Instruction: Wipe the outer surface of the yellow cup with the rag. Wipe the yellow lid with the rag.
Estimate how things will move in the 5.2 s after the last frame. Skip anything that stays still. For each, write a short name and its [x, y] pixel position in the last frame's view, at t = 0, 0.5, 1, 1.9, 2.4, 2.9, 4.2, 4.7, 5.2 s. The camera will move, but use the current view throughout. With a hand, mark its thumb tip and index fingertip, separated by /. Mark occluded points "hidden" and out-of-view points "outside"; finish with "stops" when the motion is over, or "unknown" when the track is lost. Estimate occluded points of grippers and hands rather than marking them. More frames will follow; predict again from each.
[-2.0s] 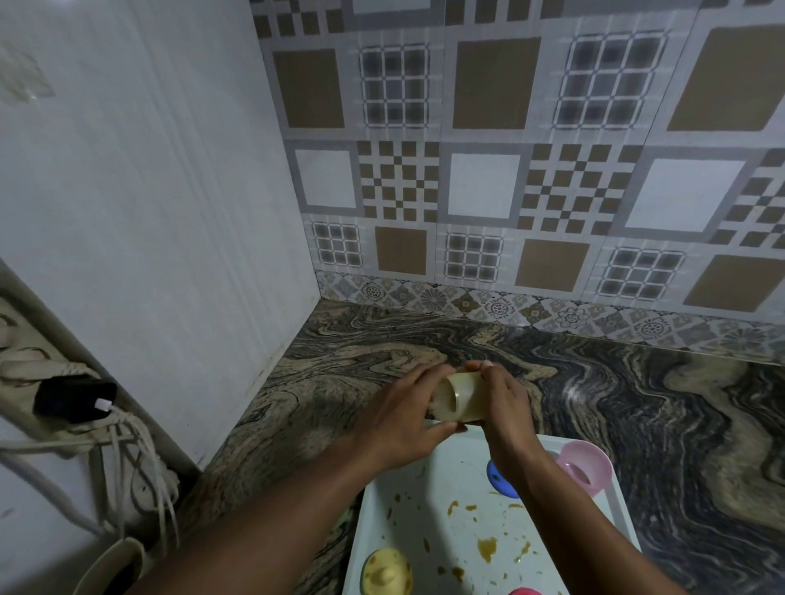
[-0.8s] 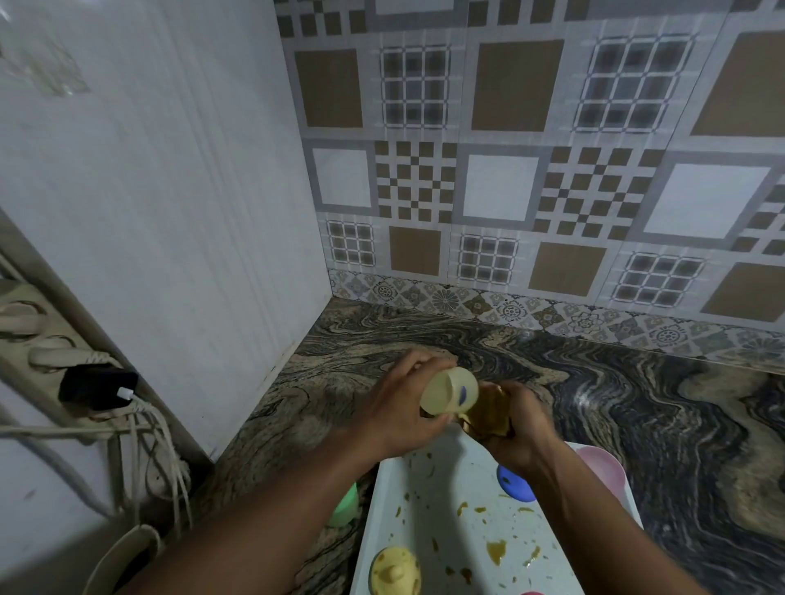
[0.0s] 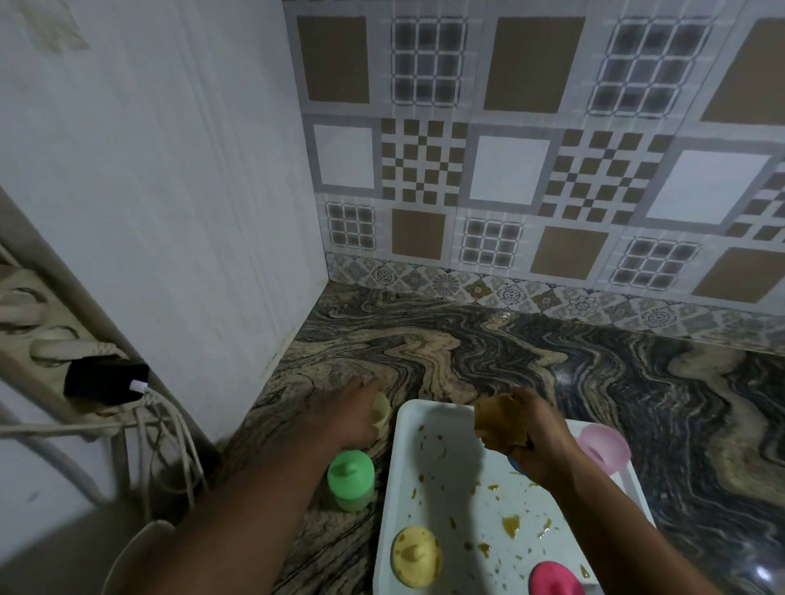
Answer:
yellow lid with knob: [417, 556] [417, 556] [425, 536] [445, 464] [479, 444] [467, 470] [510, 429] [503, 418] [497, 408]
folded orange-brown rag: [500, 421] [507, 466] [508, 500] [463, 527] [490, 481] [486, 505] [522, 462] [512, 449] [499, 445]
left hand: [377, 431]/[378, 379] [432, 554]/[437, 508] [422, 513]/[419, 499] [446, 449]/[440, 440] [475, 438]/[470, 435] [477, 427]/[467, 441] [525, 392]/[512, 418] [513, 354]/[488, 389] [481, 341]/[485, 384]
right hand: [516, 389]/[494, 405] [523, 421]/[499, 445] [510, 499]/[494, 504] [482, 547]/[448, 504] [512, 451]/[483, 448] [475, 444]/[483, 452] [529, 416]/[526, 419] [523, 399]/[520, 407] [518, 398]/[516, 408]

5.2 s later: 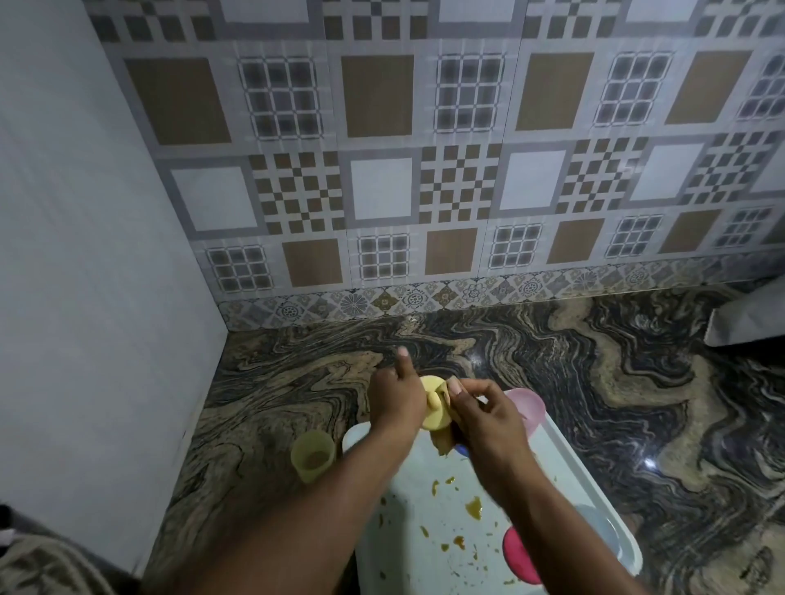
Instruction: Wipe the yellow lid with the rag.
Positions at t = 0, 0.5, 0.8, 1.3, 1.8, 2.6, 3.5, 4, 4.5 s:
yellow lid with knob: [433, 402] [433, 407] [445, 421] [446, 420] [445, 421] [439, 420] [442, 399] [340, 422] [321, 443]
folded orange-brown rag: [445, 434] [438, 444] [471, 449] [472, 448] [470, 448] [464, 449] [463, 425] [432, 433] [423, 453]
left hand: [403, 345]/[417, 384] [391, 354]/[414, 380] [431, 354]/[436, 400] [436, 355]/[441, 401] [440, 358]/[446, 393] [437, 361]/[441, 398] [443, 387]/[442, 380] [336, 418]/[332, 409] [318, 438]/[312, 428]
right hand: [449, 386]/[449, 396] [450, 395]/[447, 406] [457, 395]/[456, 406] [457, 394]/[457, 406] [454, 389]/[454, 403] [449, 386]/[454, 404] [463, 375]/[460, 392] [445, 404]/[431, 414] [437, 421]/[425, 428]

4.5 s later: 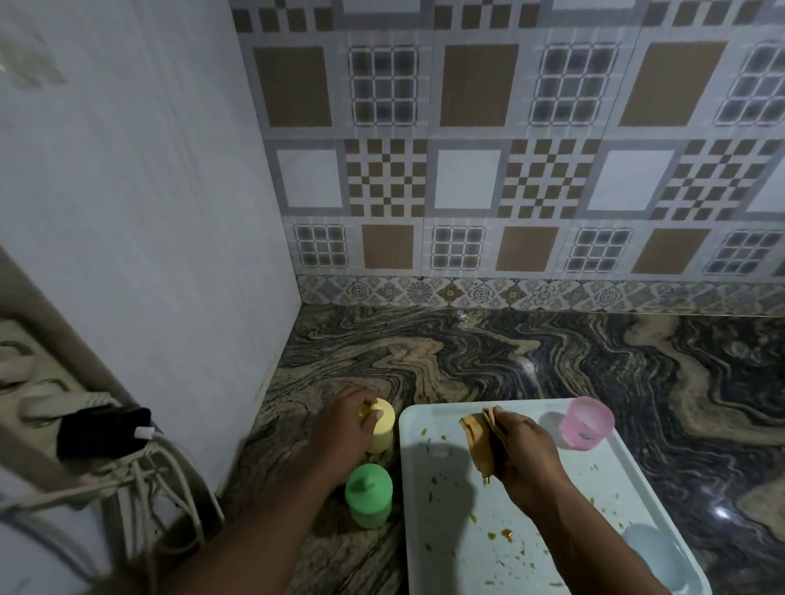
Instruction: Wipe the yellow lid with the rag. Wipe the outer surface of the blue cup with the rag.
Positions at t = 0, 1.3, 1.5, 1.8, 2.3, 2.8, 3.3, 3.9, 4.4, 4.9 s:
folded orange-brown rag: [481, 442] [513, 456] [522, 458] [576, 444] [726, 493] [749, 492] [593, 521] [559, 459] [551, 429] [567, 408]
translucent blue cup: [656, 556] [656, 556] [656, 556] [656, 556] [656, 556] [652, 529] [600, 483] [551, 419] [550, 394] [555, 374]
left hand: [380, 410]/[374, 400] [379, 414]/[371, 410] [379, 417]/[371, 406] [400, 405]/[389, 379] [675, 593]/[645, 549] [671, 534]/[651, 526] [613, 454]/[621, 455] [544, 385]/[552, 389] [547, 369]/[553, 373] [550, 377]/[541, 380]
right hand: [498, 413]/[485, 419] [517, 435]/[508, 435] [528, 444]/[520, 444] [590, 425]/[576, 430] [758, 443]/[712, 460] outside/[729, 454] [627, 438]/[579, 453] [561, 402]/[526, 411] [567, 373]/[529, 379] [585, 366]/[542, 367]

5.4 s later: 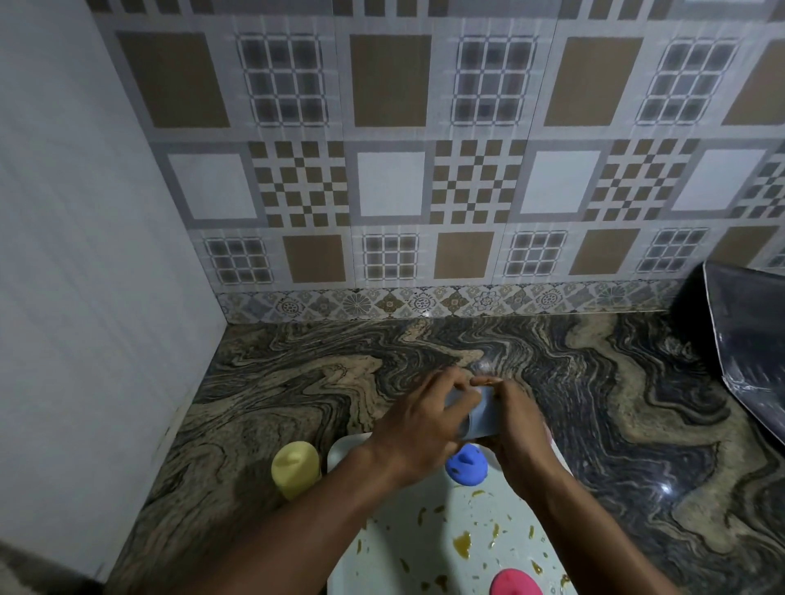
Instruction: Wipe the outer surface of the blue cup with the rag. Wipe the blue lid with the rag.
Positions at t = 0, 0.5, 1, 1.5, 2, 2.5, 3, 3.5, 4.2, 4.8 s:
folded orange-brown rag: hidden hidden hidden hidden [480, 421] [516, 425] [538, 478] [494, 453] [494, 440] [477, 447]
translucent blue cup: [475, 412] [474, 415] [465, 415] [452, 417] [380, 397] [377, 398] stops
blue lid with knob: [466, 465] [466, 465] [466, 465] [466, 465] [466, 465] [466, 465] [472, 470] [470, 442] [469, 417] [459, 445]
left hand: [462, 434]/[475, 393] [477, 444]/[473, 378] [468, 439]/[465, 387] [461, 440]/[447, 381] [382, 413]/[379, 360] [420, 409]/[418, 373] [470, 458]/[474, 447] [472, 432]/[469, 426] [469, 410]/[461, 409] [460, 415]/[454, 429]
right hand: [489, 386]/[471, 382] [496, 391]/[474, 389] [490, 392]/[467, 388] [476, 390]/[459, 397] [494, 395]/[475, 402] [537, 396]/[519, 403] [549, 478]/[523, 467] [509, 477]/[481, 428] [512, 413]/[482, 415] [472, 418]/[471, 422]

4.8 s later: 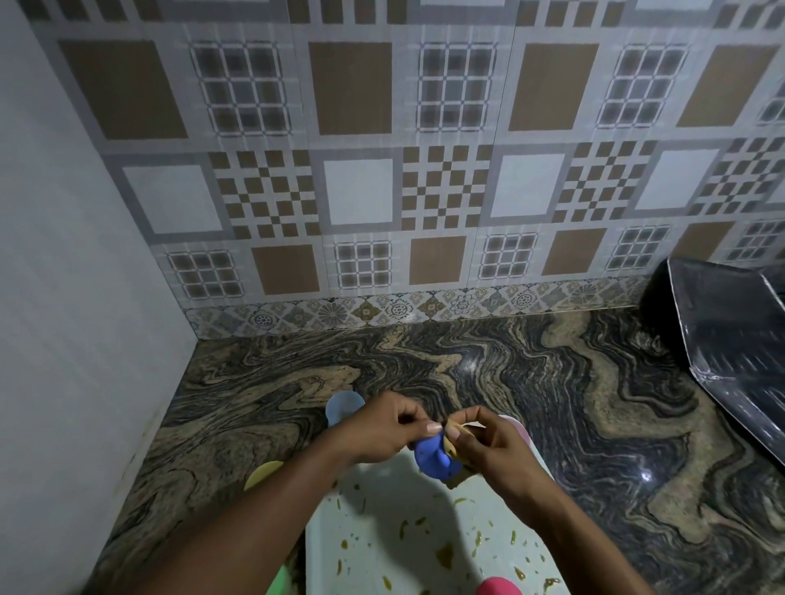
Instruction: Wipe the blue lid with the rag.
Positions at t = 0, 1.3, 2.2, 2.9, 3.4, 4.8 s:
folded orange-brown rag: [455, 456] [458, 456] [454, 447] [444, 428] [442, 442] [400, 442]
blue lid with knob: [437, 455] [444, 440] [441, 420] [434, 399] [436, 413] [381, 416]
left hand: [437, 425]/[431, 439] [431, 381]/[417, 427] [421, 365]/[425, 399] [403, 355]/[416, 381] [416, 364]/[418, 391] [388, 414]/[389, 395]
right hand: [449, 427]/[449, 430] [457, 421]/[451, 428] [455, 408]/[449, 412] [447, 399]/[435, 411] [454, 405]/[444, 412] [412, 409]/[401, 419]

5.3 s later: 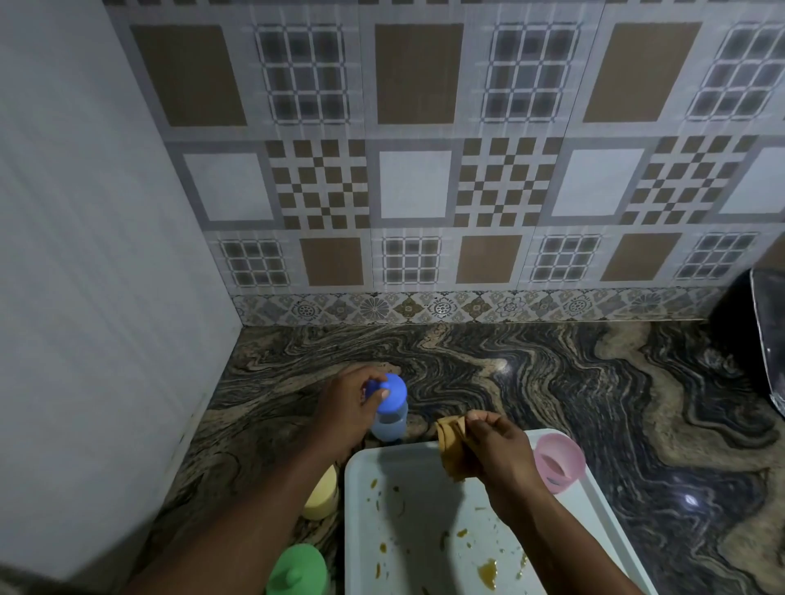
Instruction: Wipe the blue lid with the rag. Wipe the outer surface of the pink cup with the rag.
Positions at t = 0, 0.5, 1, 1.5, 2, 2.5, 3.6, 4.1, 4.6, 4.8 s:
folded orange-brown rag: [454, 447] [456, 456] [481, 468] [646, 487] [615, 471] [545, 503] [563, 471] [577, 434] [576, 415] [575, 414]
blue lid with knob: [388, 393] [388, 407] stops
translucent pink cup: [557, 462] [557, 462] [557, 462] [561, 461] [569, 469] [552, 466] [539, 435] [544, 433] [548, 435] [540, 428]
left hand: [386, 391]/[387, 384] [388, 403]/[389, 397] [391, 412]/[390, 389] [554, 478]/[559, 455] [580, 471]/[579, 472] [583, 443]/[572, 451] [557, 439]/[556, 435] [572, 450]/[557, 390] [551, 465]/[574, 407] [560, 467]/[558, 390]
right hand: [470, 419]/[462, 431] [468, 428]/[462, 435] [478, 429]/[455, 443] [665, 468]/[633, 462] [647, 460]/[597, 442] [571, 447]/[526, 449] [565, 424]/[526, 416] [566, 419]/[544, 406] [577, 406]/[547, 403] [579, 397]/[550, 402]

